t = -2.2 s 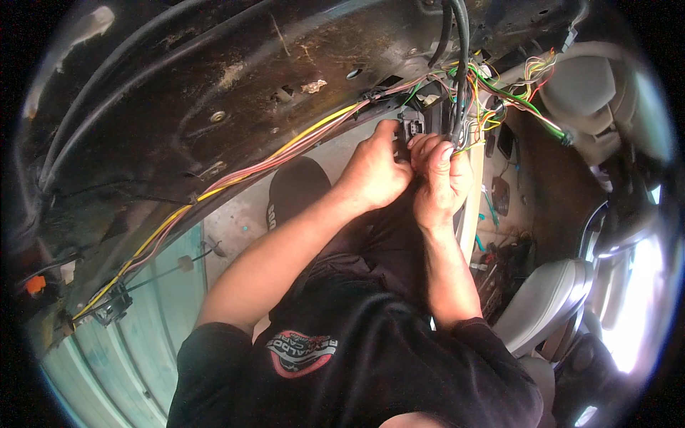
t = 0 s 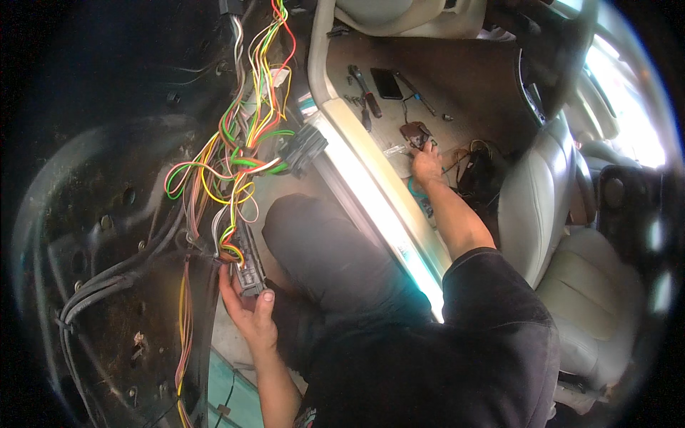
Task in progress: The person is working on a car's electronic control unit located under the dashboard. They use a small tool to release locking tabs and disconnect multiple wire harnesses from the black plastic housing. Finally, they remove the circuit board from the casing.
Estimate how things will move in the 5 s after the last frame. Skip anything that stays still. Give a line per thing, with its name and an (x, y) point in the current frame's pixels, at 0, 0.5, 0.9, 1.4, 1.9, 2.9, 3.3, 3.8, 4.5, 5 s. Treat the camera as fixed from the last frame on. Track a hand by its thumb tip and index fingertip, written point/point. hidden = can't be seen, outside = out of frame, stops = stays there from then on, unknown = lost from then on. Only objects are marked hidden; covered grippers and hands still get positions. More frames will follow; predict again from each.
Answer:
black plastic control unit: (246, 262) (251, 270) (251, 270) (263, 229) (263, 245) (276, 229) (272, 231) (267, 216) (260, 216) (257, 219)
small teal screwdriver: (425, 153) (424, 179) (307, 301) (257, 297) (261, 294) (273, 274) (260, 278) (265, 261) (259, 258) (260, 257)
left hand: (271, 290)/(220, 265) (343, 310)/(326, 287) (318, 323)/(297, 297) (268, 313)/(248, 288) (275, 313)/(259, 289) (281, 292)/(267, 267) (261, 291)/(257, 264) (278, 284)/(260, 262) (268, 284)/(256, 259) (267, 283)/(262, 260)
right hand: (417, 160)/(414, 150) (428, 160)/(416, 158) (335, 272)/(328, 215) (260, 191)/(253, 218) (247, 213)/(242, 233) (269, 211)/(264, 198) (267, 213)/(256, 203) (273, 200)/(256, 183) (275, 199)/(250, 178) (270, 211)/(250, 173)

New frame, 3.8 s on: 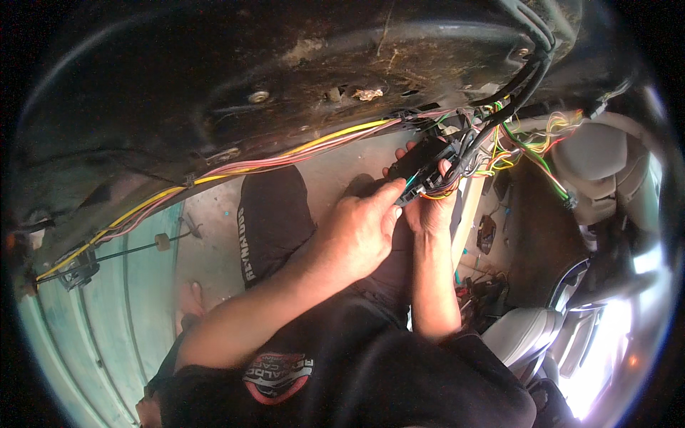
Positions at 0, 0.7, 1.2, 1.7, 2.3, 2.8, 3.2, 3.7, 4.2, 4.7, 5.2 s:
small teal screwdriver: (407, 186) (415, 181) (411, 180) (423, 174) (412, 182) (420, 182) (415, 186) (413, 194) (413, 188) (417, 187) (353, 199)
left hand: (393, 209)/(399, 182) (398, 202)/(407, 178) (394, 201)/(402, 182) (410, 205)/(412, 178) (394, 209)/(399, 184) (401, 220)/(407, 184) (400, 216)/(403, 190) (403, 212)/(408, 187) (394, 213)/(401, 186) (383, 222)/(399, 185) (349, 217)/(351, 197)
right hand: (445, 163)/(429, 138) (453, 166)/(436, 132) (449, 168)/(439, 130) (454, 173)/(453, 131) (453, 170)/(449, 127) (462, 168)/(442, 132) (461, 167)/(432, 136) (461, 171)/(432, 135) (464, 175)/(441, 135) (453, 171)/(437, 130) (459, 160)/(415, 128)

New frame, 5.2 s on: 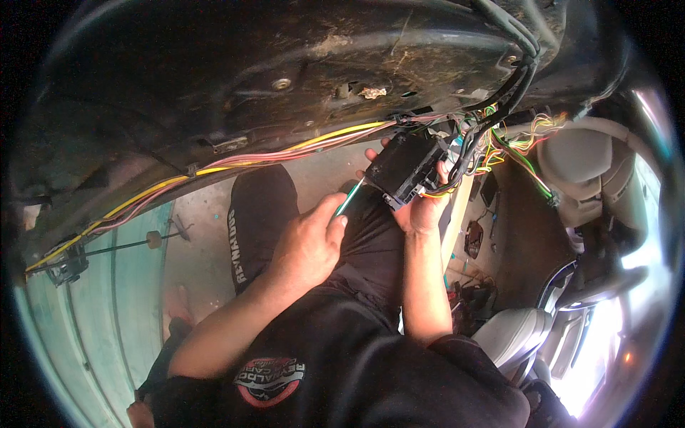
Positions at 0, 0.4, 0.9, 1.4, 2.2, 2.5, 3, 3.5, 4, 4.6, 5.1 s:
black plastic control unit: (406, 166) (409, 170) (407, 178) (439, 214) (436, 203) (428, 193) (432, 185) (442, 213) (431, 214) (432, 214) (431, 223)
small teal screwdriver: (347, 200) (367, 208) (377, 206) (421, 249) (432, 238) (435, 230) (437, 221) (351, 206) (308, 202) hidden hidden
left hand: (342, 218)/(344, 198) (355, 241)/(359, 207) (352, 234)/(362, 210) (384, 272)/(413, 246) (391, 266)/(430, 235) (398, 261)/(429, 231) (402, 250)/(433, 219) (345, 224)/(349, 204) (320, 201)/(316, 189) (436, 247)/(433, 181) (416, 250)/(421, 216)
right hand: (449, 163)/(406, 132) (447, 172)/(426, 147) (447, 174)/(428, 154) (445, 223)/(469, 198) (471, 216)/(462, 187) (466, 202)/(438, 162) (469, 193)/(448, 158) (473, 212)/(469, 209) (460, 213)/(450, 198) (387, 245)/(460, 194) (390, 249)/(458, 205)

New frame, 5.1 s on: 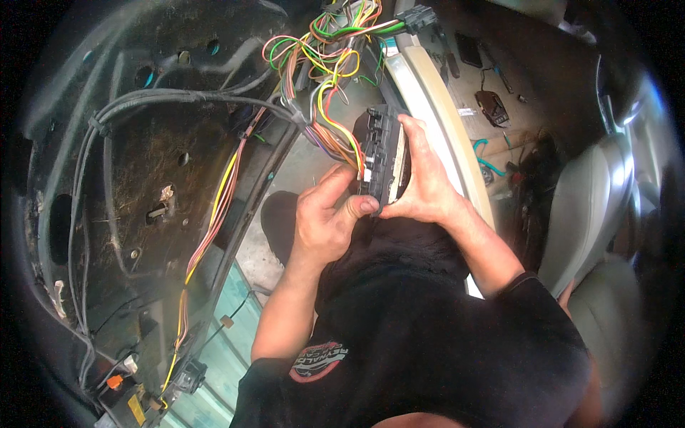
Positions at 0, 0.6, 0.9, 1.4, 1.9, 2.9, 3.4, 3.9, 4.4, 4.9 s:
black plastic control unit: (383, 157) (384, 167) (371, 169) (371, 167) (365, 168) (363, 170) (370, 164) (379, 172) (391, 175) (369, 173)
left hand: (378, 200)/(363, 163) (372, 180)/(354, 148) (354, 176)/(343, 146) (357, 176)/(343, 149) (347, 183)/(335, 166) (358, 164)/(342, 154) (368, 172)/(352, 160) (382, 197)/(366, 147) (382, 200)/(386, 174) (352, 192)/(347, 167)
right hand: (376, 206)/(398, 115) (372, 211)/(397, 122) (370, 207)/(381, 121) (361, 206)/(384, 123) (357, 210)/(387, 125) (380, 207)/(387, 109) (384, 127)/(367, 123) (377, 198)/(385, 146) (390, 187)/(395, 162) (381, 196)/(382, 153)

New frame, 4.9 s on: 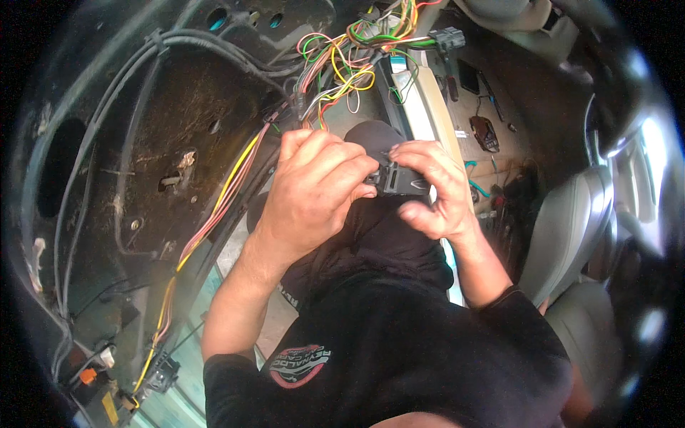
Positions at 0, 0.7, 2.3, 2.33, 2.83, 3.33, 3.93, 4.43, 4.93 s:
black plastic control unit: (387, 177) (380, 177) (326, 203) (326, 203) (306, 199) (303, 204) (320, 186) (320, 180) (315, 161)
multicolored wire harness: (315, 114) (315, 114) (315, 114) (315, 114) (315, 114) (330, 148) (337, 150) (334, 148) (324, 150)
left hand: (368, 193)/(370, 167) (355, 211)/(360, 189) (324, 248)/(301, 204) (323, 248)/(300, 204) (323, 241)/(298, 208) (311, 233)/(272, 184) (325, 193)/(293, 161) (321, 189)/(291, 158) (316, 183)/(292, 142)
right hand: (394, 200)/(400, 160) (378, 220)/(397, 172) (325, 246)/(354, 149) (324, 246)/(353, 149) (336, 183)/(321, 147) (324, 171)/(304, 170) (347, 170)/(319, 167) (347, 170)/(319, 168) (336, 173)/(316, 169)

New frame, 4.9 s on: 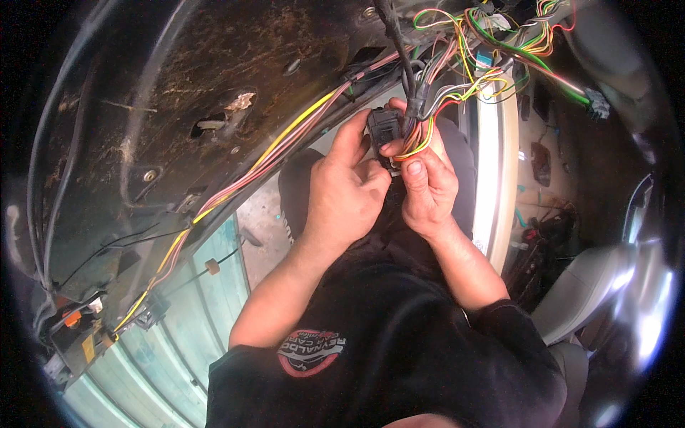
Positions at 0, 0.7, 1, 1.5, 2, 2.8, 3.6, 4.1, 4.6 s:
black plastic control unit: (385, 139) (393, 134) (397, 132) (409, 169) (378, 165) (409, 186) (410, 158) (432, 144) (440, 137)
multicolored wire harness: (416, 138) (421, 140) (419, 139) (465, 130) (420, 129) (440, 170) stops
left hand: (377, 161)/(364, 109) (380, 145)/(382, 112) (382, 142)/(380, 113) (425, 168)/(408, 131) (389, 165)/(366, 129) (391, 184)/(386, 140) (406, 192)/(389, 164) (423, 168)/(414, 154) (433, 162)/(431, 153)
right hand: (411, 163)/(385, 148) (412, 165)/(392, 148) (404, 160)/(395, 142) (439, 133)/(434, 127) (400, 139)/(400, 136) (402, 212)/(419, 172) (434, 177)/(419, 135) (462, 175)/(429, 117) (482, 120)/(434, 101)

